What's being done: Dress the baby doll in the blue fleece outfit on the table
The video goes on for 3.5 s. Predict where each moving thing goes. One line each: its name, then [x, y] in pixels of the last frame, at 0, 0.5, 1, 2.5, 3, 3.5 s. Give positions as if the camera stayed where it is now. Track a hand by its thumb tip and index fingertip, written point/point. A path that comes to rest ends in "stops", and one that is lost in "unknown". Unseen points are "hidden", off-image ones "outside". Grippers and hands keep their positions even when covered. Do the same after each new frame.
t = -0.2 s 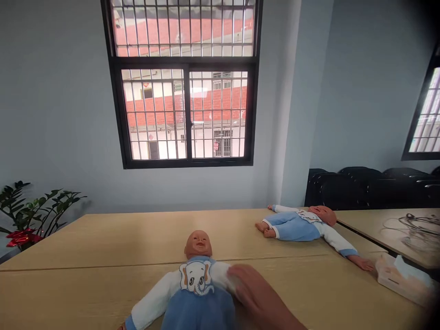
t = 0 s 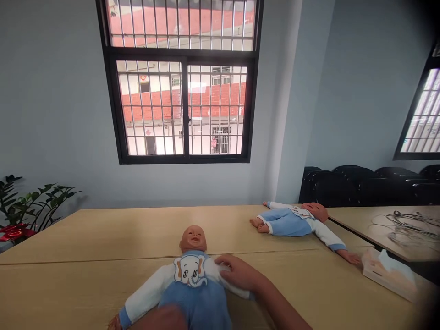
baby doll in white clothes: [192, 284] [200, 289] [198, 289] [194, 285] [194, 294] [188, 286]
right hand: [225, 273]/[215, 262] [217, 271]/[211, 273] [219, 259]/[213, 267] unknown

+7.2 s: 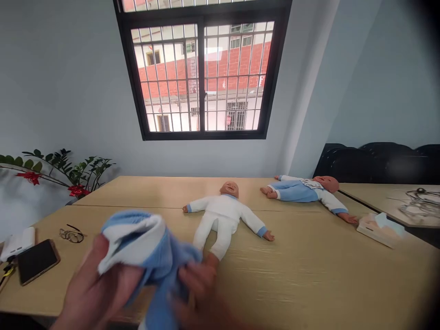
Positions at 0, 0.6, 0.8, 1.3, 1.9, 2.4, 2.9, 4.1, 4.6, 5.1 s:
baby doll in white clothes: [224, 213] [224, 213] [224, 213] [227, 225] [223, 222] stops
blue fleece overalls: [155, 261] [219, 181] [222, 223] [226, 245] [227, 252] [228, 255] [225, 252] [233, 247] [232, 243] [234, 249]
right hand: [175, 323]/[170, 293] [253, 177]/[244, 177] [253, 229]/[238, 234] [242, 269]/[236, 249] [226, 211]/[226, 214] [221, 228]/[225, 228] [222, 221]/[216, 218] [228, 223]/[221, 222] [226, 237]/[216, 228] [227, 239]/[217, 230]

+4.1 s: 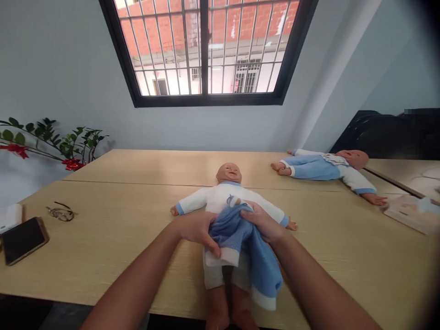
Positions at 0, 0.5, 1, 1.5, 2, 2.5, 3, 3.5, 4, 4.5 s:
baby doll in white clothes: [229, 205] [229, 205] [229, 205] [229, 205] [230, 211] [235, 200] [237, 199] stops
blue fleece overalls: [242, 238] [241, 234] [244, 242] [248, 286] outside [237, 302] [240, 296] [231, 298] [218, 300] [213, 284]
left hand: [217, 258]/[229, 235] [211, 200]/[226, 208] [226, 236]/[234, 219] [216, 301]/[223, 302] outside [186, 275]/[189, 259] [189, 276]/[197, 277] [180, 265]/[189, 256] [177, 258]/[170, 267] [188, 258]/[188, 243]
right hand: [238, 210]/[227, 206] [235, 228]/[220, 213] [237, 234]/[222, 217] [226, 234]/[218, 237] [214, 265]/[206, 269] [215, 236]/[207, 233] [216, 234]/[208, 233] [214, 237]/[206, 238] [214, 240]/[209, 235] [207, 231]/[211, 228]

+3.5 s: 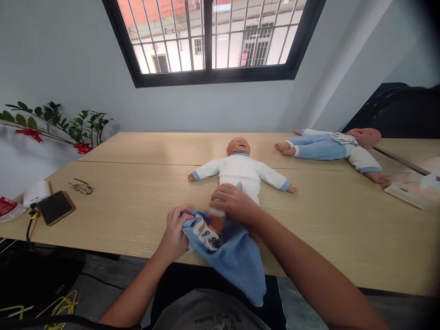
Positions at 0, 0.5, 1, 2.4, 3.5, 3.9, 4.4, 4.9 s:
blue fleece overalls: [230, 252] [220, 253] [215, 242] [239, 189] [240, 193] [239, 195] stops
left hand: [188, 228]/[195, 221] [185, 222]/[179, 229] [194, 222]/[194, 211] [191, 222]/[184, 217] [199, 234]/[202, 222] [198, 235]/[197, 216] [200, 222]/[202, 217] [230, 170]/[229, 171]
right hand: [217, 206]/[210, 207] [217, 210]/[212, 206] [211, 203]/[214, 200] [248, 157]/[249, 160] [218, 230]/[219, 234] [217, 239]/[216, 243] [254, 176]/[253, 173] [253, 181]/[258, 181]

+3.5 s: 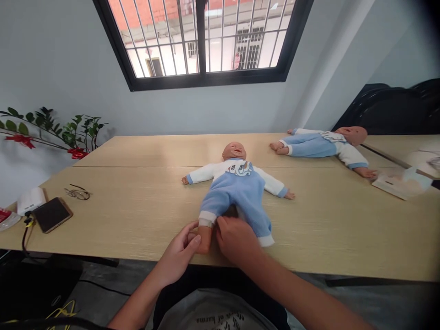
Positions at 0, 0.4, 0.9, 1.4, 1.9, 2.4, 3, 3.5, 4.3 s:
blue fleece overalls: [238, 192] [237, 194] [237, 195] [239, 196] [239, 193] [239, 196] [238, 202] stops
left hand: [200, 234]/[202, 222] [199, 234]/[197, 216] [200, 222]/[202, 217] [227, 170]/[226, 171] [231, 174]/[235, 175] [229, 161]/[237, 155] [243, 178]/[245, 180] [242, 177]/[246, 183] [246, 192]/[247, 194]
right hand: [218, 229]/[219, 232] [217, 237]/[217, 242] [251, 175]/[250, 173] [250, 180]/[254, 180] [265, 169]/[274, 178] [257, 175]/[253, 182] [248, 185]/[250, 191] [249, 197]/[240, 195] [254, 188]/[251, 190]

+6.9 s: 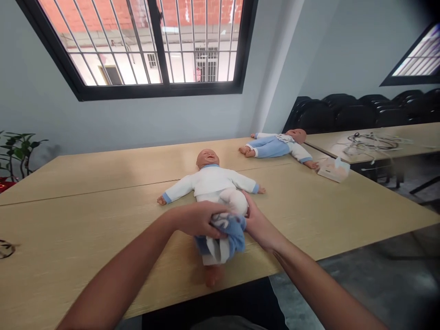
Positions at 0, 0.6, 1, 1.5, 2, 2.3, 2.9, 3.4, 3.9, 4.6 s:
baby doll in white clothes: [213, 187] [216, 186] [216, 185] [219, 185] [220, 184] [221, 185] stops
blue fleece overalls: [223, 236] [233, 224] [234, 219] [235, 207] [232, 199] [232, 206] stops
left hand: [222, 238]/[232, 225] [245, 240]/[241, 222] [244, 235]/[240, 205] [235, 222]/[235, 205] [258, 238]/[244, 214] [257, 240]/[258, 228] [209, 186]/[211, 195] [217, 188]/[217, 184] [208, 194]/[207, 197] [207, 194]/[211, 188]
right hand: [229, 213]/[237, 187] [233, 205]/[236, 196] [254, 202]/[234, 201] [249, 184]/[243, 183] [255, 192]/[241, 192] [262, 229]/[254, 215] [281, 236]/[264, 216] [279, 239]/[265, 214] [282, 235]/[275, 212] [236, 275]/[239, 248]

